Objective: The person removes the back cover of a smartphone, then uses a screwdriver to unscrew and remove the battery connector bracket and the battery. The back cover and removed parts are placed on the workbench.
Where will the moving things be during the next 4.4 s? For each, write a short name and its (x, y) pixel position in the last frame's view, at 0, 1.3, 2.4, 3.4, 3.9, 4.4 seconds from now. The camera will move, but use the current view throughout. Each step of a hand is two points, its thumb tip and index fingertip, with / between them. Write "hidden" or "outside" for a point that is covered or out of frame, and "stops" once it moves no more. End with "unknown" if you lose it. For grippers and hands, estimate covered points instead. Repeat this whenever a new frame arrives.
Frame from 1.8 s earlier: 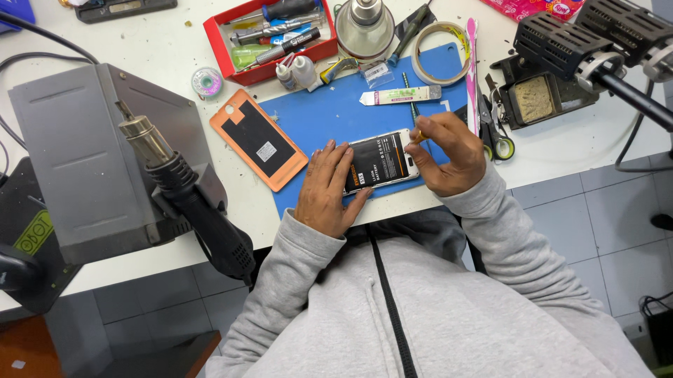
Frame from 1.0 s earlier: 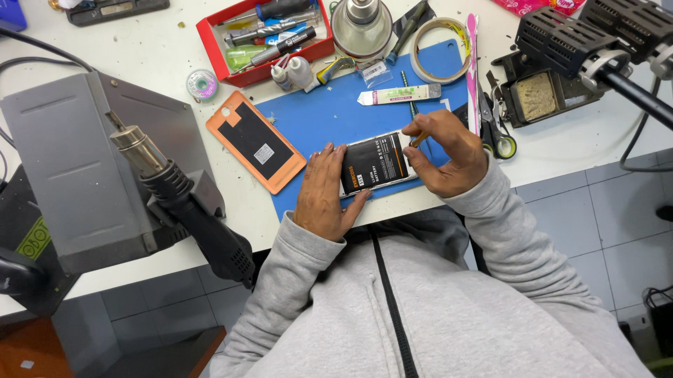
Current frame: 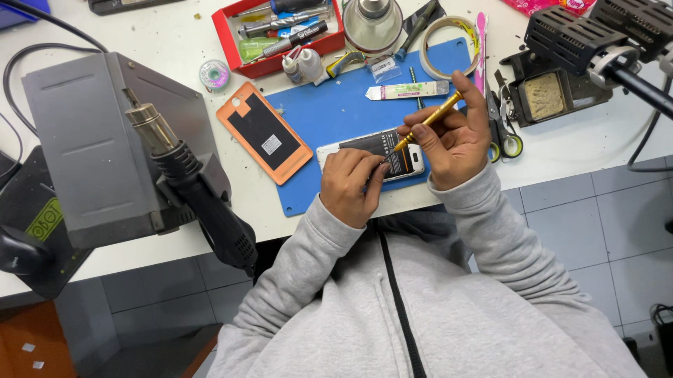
gold precision screwdriver: (429, 120) (449, 122) (432, 130) (430, 134) (435, 129) (438, 134)
left hand: (387, 164)/(385, 159) (386, 183)/(367, 148) (379, 183)/(366, 149) (395, 179)/(385, 139) stops
right hand: (417, 124)/(458, 75) (436, 125)/(466, 94) (429, 130)/(427, 106) (425, 137)/(424, 116) (428, 133)/(431, 109) (427, 136)/(428, 113)

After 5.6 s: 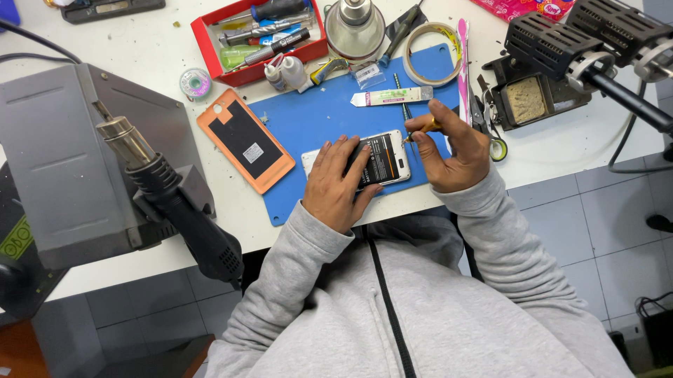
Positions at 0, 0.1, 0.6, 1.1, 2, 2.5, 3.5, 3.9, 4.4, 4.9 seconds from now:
gold precision screwdriver: (427, 127) (433, 127) (421, 128) (423, 129) (416, 114) (407, 115) (387, 145) (383, 144) (400, 144) (412, 113)
pink and white toothbrush: (464, 75) (464, 75) (464, 75) (464, 75) (464, 75) (464, 75) (464, 75) (474, 62) stops
roll of masking tape: (433, 54) (433, 54) (433, 54) (433, 54) (433, 54) (433, 54) (433, 54) (445, 47) stops
long metal screw: (403, 98) (403, 98) (403, 98) (403, 98) (403, 98) (403, 98) (407, 96) (427, 94) (427, 88) (427, 88)
left hand: (383, 183)/(369, 147) (384, 184)/(368, 146) (378, 161)/(375, 158) (394, 153)/(380, 149) (374, 170)/(363, 151) (372, 170)/(361, 150) (403, 138)/(400, 132) (400, 137)/(398, 132) (404, 143)/(397, 136) (367, 174)/(358, 153)
right hand: (418, 133)/(432, 101) (425, 132)/(447, 98) (418, 128)/(451, 89) (419, 127)/(448, 90) (402, 121)/(414, 98) (399, 118)/(403, 104) (409, 117)/(415, 110) (432, 118)/(442, 115) (383, 160)/(388, 124) (406, 114)/(409, 93)

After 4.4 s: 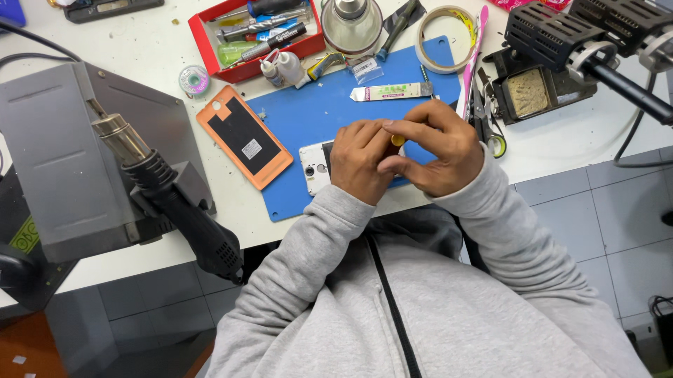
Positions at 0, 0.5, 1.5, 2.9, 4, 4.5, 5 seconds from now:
gold precision screwdriver: (397, 142) (409, 110) (410, 117) (413, 113) (413, 109) (420, 113) (420, 117)
left hand: (403, 140)/(396, 133) (365, 171)/(356, 150) (307, 168)/(306, 145) (356, 184)/(322, 142) (355, 185)/(323, 147) (378, 159)/(370, 152) (381, 151)/(372, 153)
right hand: (378, 158)/(383, 122) (403, 111)/(406, 90) (413, 119)/(418, 89) (405, 120)/(427, 82) (403, 117)/(428, 79) (410, 114)/(453, 77) (410, 120)/(445, 83)

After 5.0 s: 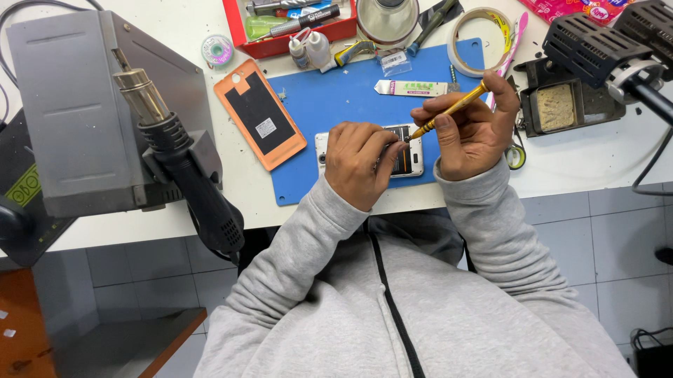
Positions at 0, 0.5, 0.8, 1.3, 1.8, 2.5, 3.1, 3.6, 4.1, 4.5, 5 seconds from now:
gold precision screwdriver: (450, 110) (465, 107) (447, 110) (437, 110) (424, 108) (425, 113) (426, 112) (424, 117) (426, 120) (430, 119) (432, 115)
left hand: (403, 142)/(393, 143) (368, 158)/(359, 141) (370, 161)/(361, 141) stops
right hand: (438, 112)/(483, 77) (456, 106)/(496, 77) (437, 112)/(476, 82) (428, 112)/(457, 84) (410, 110)/(428, 87) (416, 114)/(427, 98) (418, 114)/(426, 93) (420, 115)/(424, 100) (431, 112)/(428, 95) (428, 115)/(431, 99) (424, 119)/(436, 88)

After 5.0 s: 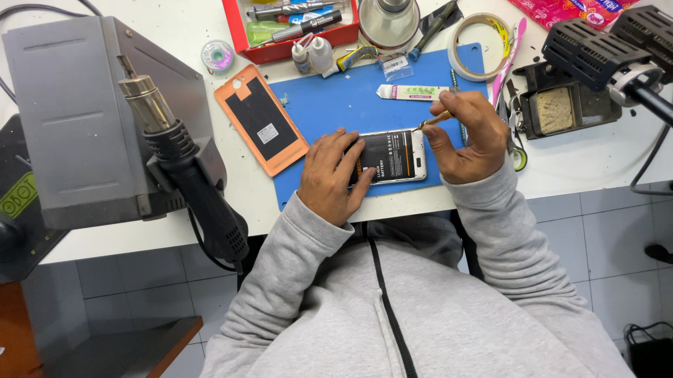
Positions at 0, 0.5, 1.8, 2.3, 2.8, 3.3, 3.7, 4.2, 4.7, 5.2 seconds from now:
gold precision screwdriver: (437, 119) (440, 120) (437, 125) (438, 114) (457, 117) (441, 132) (459, 133) (459, 130) (457, 134) (451, 144)
white smartphone with black battery: (375, 158) (375, 158) (374, 159) (373, 159) (371, 161) (371, 161) (376, 160) (374, 146) (372, 135) (372, 135)
left hand: (374, 167)/(364, 143) (381, 175)/(354, 142) (369, 187)/(320, 129) (367, 187)/(322, 134) (379, 166)/(368, 147) (389, 161)/(388, 158) (384, 180)/(365, 144) (374, 172)/(358, 134) (372, 164)/(353, 127) (372, 164)/(352, 126)
right hand: (429, 123)/(441, 93) (435, 120)/(443, 93) (431, 129)/(443, 101) (425, 122)/(449, 84) (446, 115)/(494, 73) (433, 130)/(476, 86) (445, 134)/(489, 96) (448, 128)/(487, 96) (445, 135)/(475, 106) (437, 148)/(456, 128)

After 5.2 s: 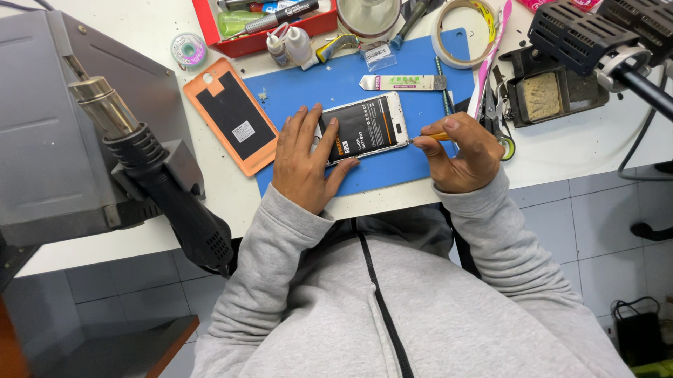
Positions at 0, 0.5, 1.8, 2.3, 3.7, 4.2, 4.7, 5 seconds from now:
gold precision screwdriver: (437, 136) (438, 133) (434, 131) (410, 139) (429, 137) (435, 143) stops
left hand: (358, 158)/(336, 120) (359, 160)/(336, 120) (359, 161)/(336, 123) (359, 160)/(327, 114) (300, 143)/(306, 118) (307, 141)/(311, 120) (287, 144)/(289, 120) (285, 144)/(287, 120)
right hand: (423, 140)/(442, 120) (427, 135)/(443, 113) (421, 129)/(441, 110) (407, 143)/(411, 132) (428, 136)/(427, 116) (434, 144)/(437, 124) (433, 139)/(435, 120) (429, 143)/(443, 117)

